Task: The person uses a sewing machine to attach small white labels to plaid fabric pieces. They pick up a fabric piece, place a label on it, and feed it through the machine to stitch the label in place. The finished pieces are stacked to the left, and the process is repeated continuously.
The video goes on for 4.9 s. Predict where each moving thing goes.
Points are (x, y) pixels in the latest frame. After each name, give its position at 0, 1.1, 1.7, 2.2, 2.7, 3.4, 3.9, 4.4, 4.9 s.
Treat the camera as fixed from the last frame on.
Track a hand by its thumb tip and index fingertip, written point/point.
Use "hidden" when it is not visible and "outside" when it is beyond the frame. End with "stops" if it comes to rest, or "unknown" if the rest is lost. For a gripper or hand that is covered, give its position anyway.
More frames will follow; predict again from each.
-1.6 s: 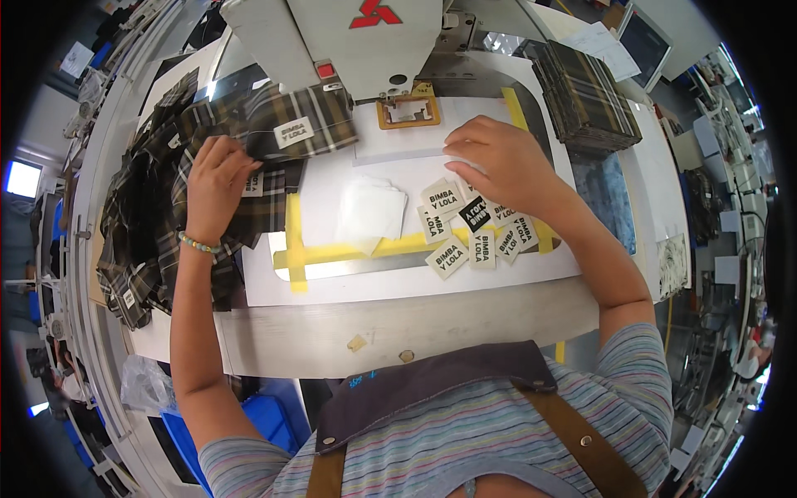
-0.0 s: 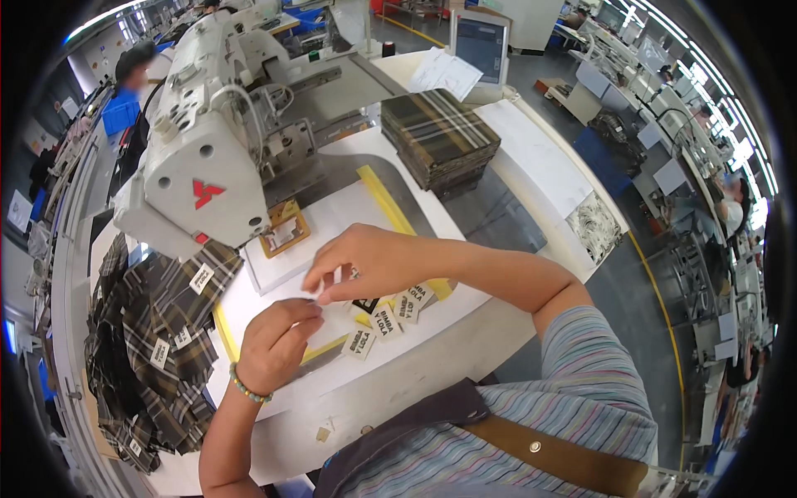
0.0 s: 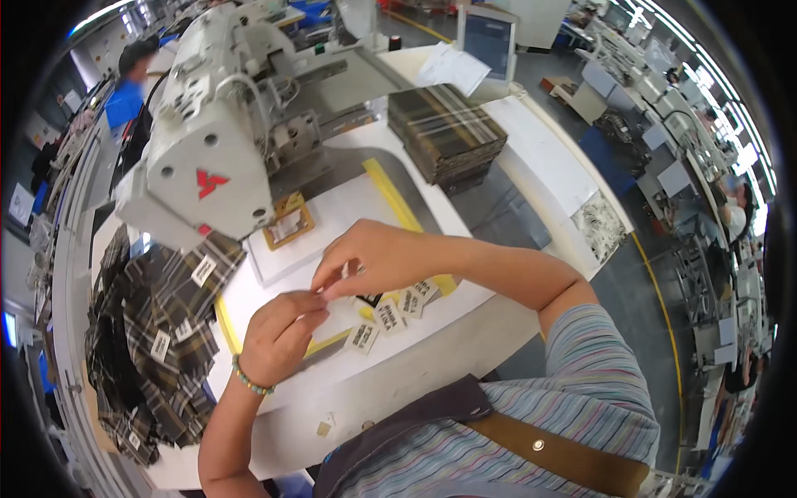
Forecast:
white backing sheet: (319, 296) (324, 225) (308, 237) (292, 233) (292, 231) (284, 234) stops
plaid fabric piece: (446, 121) (446, 121) (446, 121) (446, 121) (446, 121) (436, 121) (438, 118) (392, 132) (364, 193)
left hand: (313, 319)/(320, 312) (321, 284)/(316, 252) (319, 282)/(300, 247) (320, 281)/(301, 240) (328, 280)/(301, 235) (342, 321)/(324, 272) (331, 311)/(325, 271) (352, 259)/(356, 221) (332, 243)/(336, 235)
right hand: (331, 291)/(327, 285) (332, 202)/(332, 200) (336, 241)/(326, 222) (328, 261)/(312, 230) (335, 247)/(323, 221) (460, 144)/(456, 141) (463, 137)/(462, 129) (375, 178)/(376, 173) (401, 226)/(399, 222)

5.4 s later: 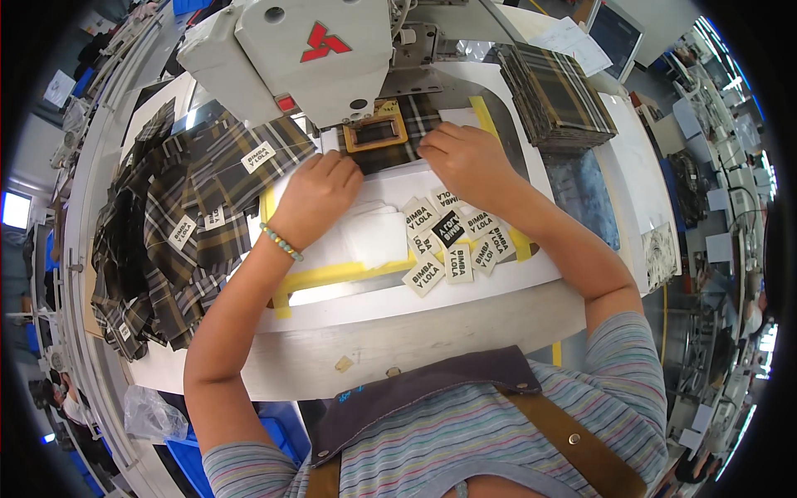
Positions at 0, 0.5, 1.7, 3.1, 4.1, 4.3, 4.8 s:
plaid fabric piece: (389, 134) (380, 149) (378, 151) (372, 153) stops
white Bimba Y Lola label: (446, 198) (446, 198) (446, 198) (401, 190) (378, 136) (377, 137) (367, 135)
left hand: (342, 187)/(350, 175) (336, 210)/(342, 176) (330, 211)/(333, 184) (383, 197)/(385, 180) (362, 179)/(365, 148) stops
right hand: (433, 167)/(433, 159) (446, 183)/(432, 152) (449, 182)/(434, 158) (409, 176)/(406, 169) (395, 126)/(390, 121) (408, 138)/(395, 136) (400, 152)/(373, 145)

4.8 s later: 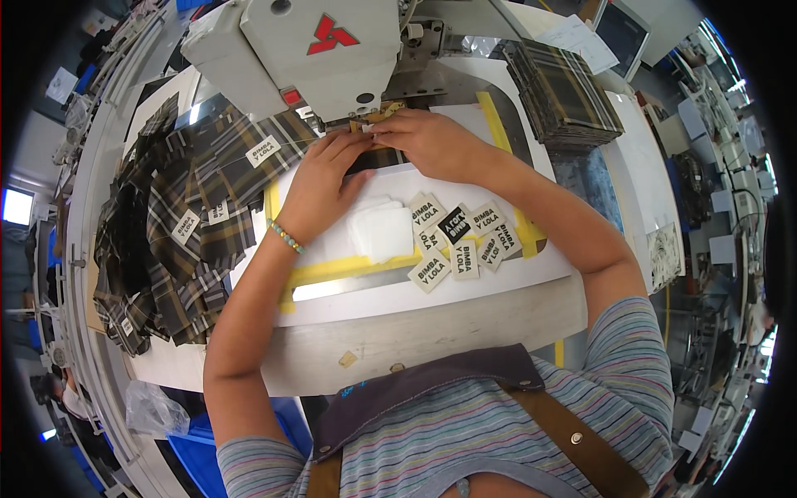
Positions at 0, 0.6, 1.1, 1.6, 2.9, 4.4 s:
left hand: (365, 173)/(368, 143) (350, 172)/(348, 145) (348, 174)/(347, 146) (347, 173)/(347, 145) (347, 168)/(355, 139) (330, 157)/(337, 130)
right hand: (405, 147)/(378, 139) (404, 147)/(371, 139) (402, 147)/(374, 139) (401, 142)/(373, 141) (481, 107)/(465, 99) (463, 126)/(447, 116)

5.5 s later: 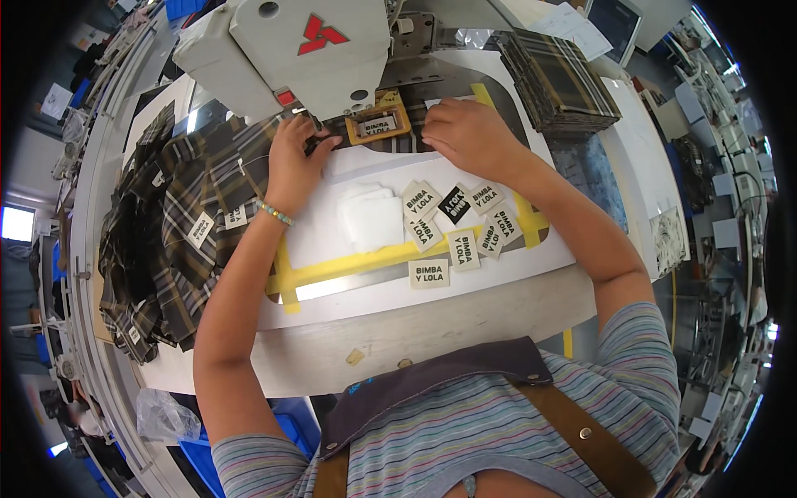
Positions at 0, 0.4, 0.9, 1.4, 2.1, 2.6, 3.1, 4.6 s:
plaid fabric piece: (377, 132) (375, 134) (260, 159) (276, 149) (260, 157) stops
white Bimba Y Lola label: (377, 126) (376, 125) (260, 173) stops
white backing sheet: (371, 218) (371, 218) (371, 218) (371, 218) (384, 219) (388, 187) (409, 154) (389, 131)
left hand: (335, 145)/(321, 139) (335, 154)/(326, 152) (229, 203)/(222, 200) (301, 180)/(299, 148) (277, 182)/(271, 153) (374, 202)/(366, 178) (378, 194)/(380, 169) (392, 205)/(380, 153)
right hand: (428, 146)/(433, 137) (422, 142)/(428, 137) (441, 150)/(439, 144) (396, 205)/(392, 189) (377, 208)/(373, 196) (391, 182)/(383, 170) (431, 138)/(432, 135) (431, 161)/(425, 137)

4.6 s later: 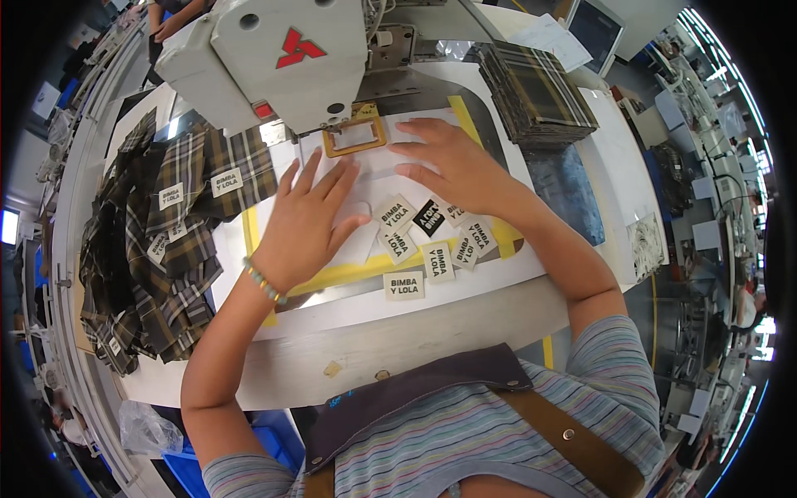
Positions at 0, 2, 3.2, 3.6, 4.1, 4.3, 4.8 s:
plaid fabric piece: (542, 86) (448, 123) (354, 150) (352, 150) (352, 149) (352, 155) (352, 155)
left hand: (362, 219)/(351, 166) (407, 196)/(428, 172) (311, 214)/(319, 184) (309, 217)/(316, 185) (308, 219)/(314, 195) (308, 219)/(311, 203) (307, 217)/(313, 190)
right hand: (402, 174)/(397, 149) (445, 176)/(443, 166) (430, 186)/(416, 160) (421, 191)/(413, 156) (422, 192)/(411, 157) (427, 189)/(414, 158) (426, 189)/(418, 164)

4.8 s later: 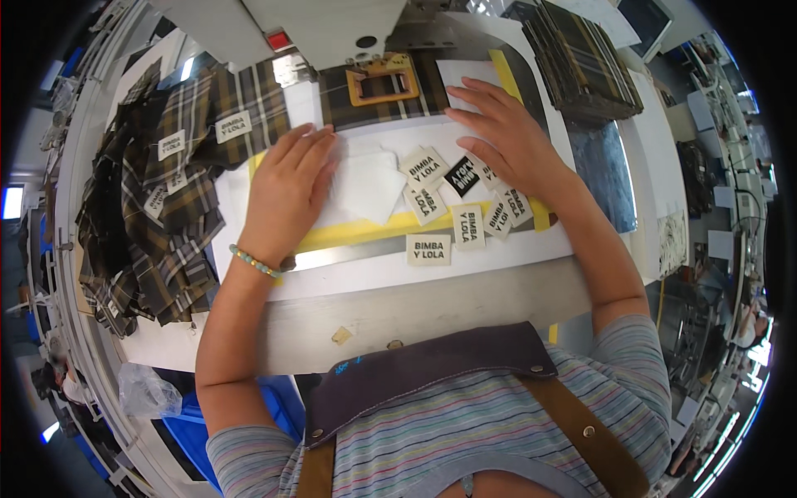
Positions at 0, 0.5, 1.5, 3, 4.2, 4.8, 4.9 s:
white Bimba Y Lola label: (423, 167) (421, 167) (420, 147) (383, 84) (375, 88) (374, 86) (375, 80)
left hand: (323, 165)/(332, 134) (320, 157)/(323, 137) (408, 185)/(404, 153) (376, 135)/(369, 95) (345, 130)/(343, 98) stops
right hand: (459, 143)/(452, 116) (432, 163)/(432, 151) (438, 144)/(430, 135) (430, 95)/(406, 87) (410, 98)/(376, 94) (406, 91)/(373, 91) (405, 87)/(374, 87)

